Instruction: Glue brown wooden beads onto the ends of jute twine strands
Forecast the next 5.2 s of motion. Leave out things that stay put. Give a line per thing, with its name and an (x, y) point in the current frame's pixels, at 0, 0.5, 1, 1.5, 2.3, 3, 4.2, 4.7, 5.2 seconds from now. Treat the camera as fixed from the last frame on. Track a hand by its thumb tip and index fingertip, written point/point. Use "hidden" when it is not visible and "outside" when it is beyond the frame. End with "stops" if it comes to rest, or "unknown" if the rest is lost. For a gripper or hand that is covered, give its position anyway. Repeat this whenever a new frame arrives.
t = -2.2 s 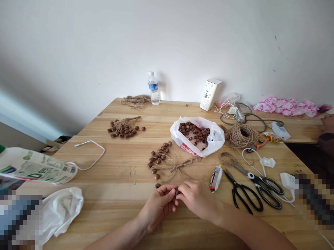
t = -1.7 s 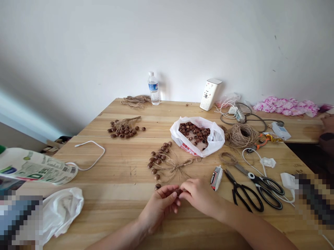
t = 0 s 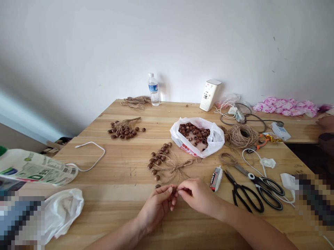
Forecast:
left hand: (174, 188)/(177, 189) (173, 186)/(176, 189) (173, 187)/(176, 191) (173, 187)/(176, 193) (176, 194)/(179, 191) (175, 195)/(179, 185) (178, 192)/(181, 190) (178, 192)/(179, 179) (177, 191)/(180, 184)
right hand: (181, 191)/(177, 194) (187, 181)/(189, 188) (185, 181)/(188, 189) (183, 184)/(186, 191) (183, 188)/(186, 192) (181, 190)/(180, 194) (179, 188)/(174, 191) (180, 188)/(176, 192) (185, 181)/(179, 182)

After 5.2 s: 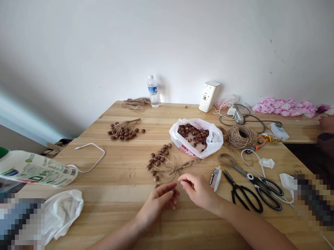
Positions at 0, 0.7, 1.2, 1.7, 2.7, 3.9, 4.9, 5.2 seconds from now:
left hand: (175, 191)/(178, 184) (174, 190)/(177, 188) stops
right hand: (183, 182)/(178, 183) (183, 182)/(178, 184) (181, 182)/(179, 181) (180, 211)/(177, 209) (184, 217)/(184, 213) (182, 217)/(183, 213) (195, 163)/(192, 167) (194, 165)/(191, 170)

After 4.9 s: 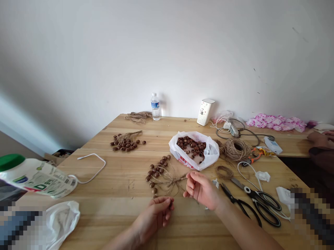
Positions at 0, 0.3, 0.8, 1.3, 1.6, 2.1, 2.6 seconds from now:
right hand: (192, 173)/(189, 177) (191, 175)/(188, 180) (180, 189)/(180, 196) (188, 177)/(187, 186) (185, 181)/(185, 190) (180, 185)/(180, 195) (180, 186)/(180, 196)

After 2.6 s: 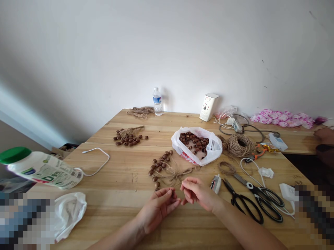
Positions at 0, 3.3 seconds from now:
right hand: (182, 181)/(182, 190) outside

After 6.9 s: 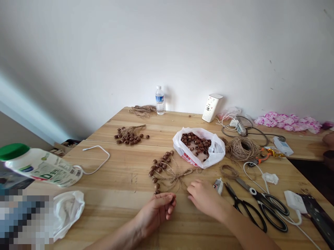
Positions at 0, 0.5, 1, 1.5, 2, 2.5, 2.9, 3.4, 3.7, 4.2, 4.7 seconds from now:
left hand: (173, 196)/(176, 197) (173, 196)/(175, 198) (177, 200)/(176, 194) (175, 202)/(177, 195) (176, 204)/(178, 196) (174, 202)/(177, 197) (174, 202)/(177, 199) (174, 202)/(176, 201) (174, 200)/(176, 200) (173, 200)/(176, 198) (164, 193)/(171, 189)
right hand: (189, 197)/(190, 195) (189, 199)/(190, 197) (188, 200)/(189, 198) (188, 201)/(190, 199) (188, 201)/(189, 199) (188, 201)/(190, 199) (188, 202)/(189, 199) (188, 202)/(189, 199) (188, 202)/(189, 199) (188, 202)/(190, 199) (192, 182)/(191, 181)

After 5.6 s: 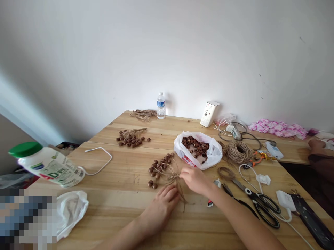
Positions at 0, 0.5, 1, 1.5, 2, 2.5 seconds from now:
left hand: (173, 202)/(183, 195) (175, 204)/(182, 201) (177, 220)/(187, 198) (146, 185)/(154, 176) (150, 185)/(157, 180) (152, 184)/(156, 184)
right hand: (186, 176)/(182, 180) (186, 190)/(182, 193) (190, 194)/(188, 200) stops

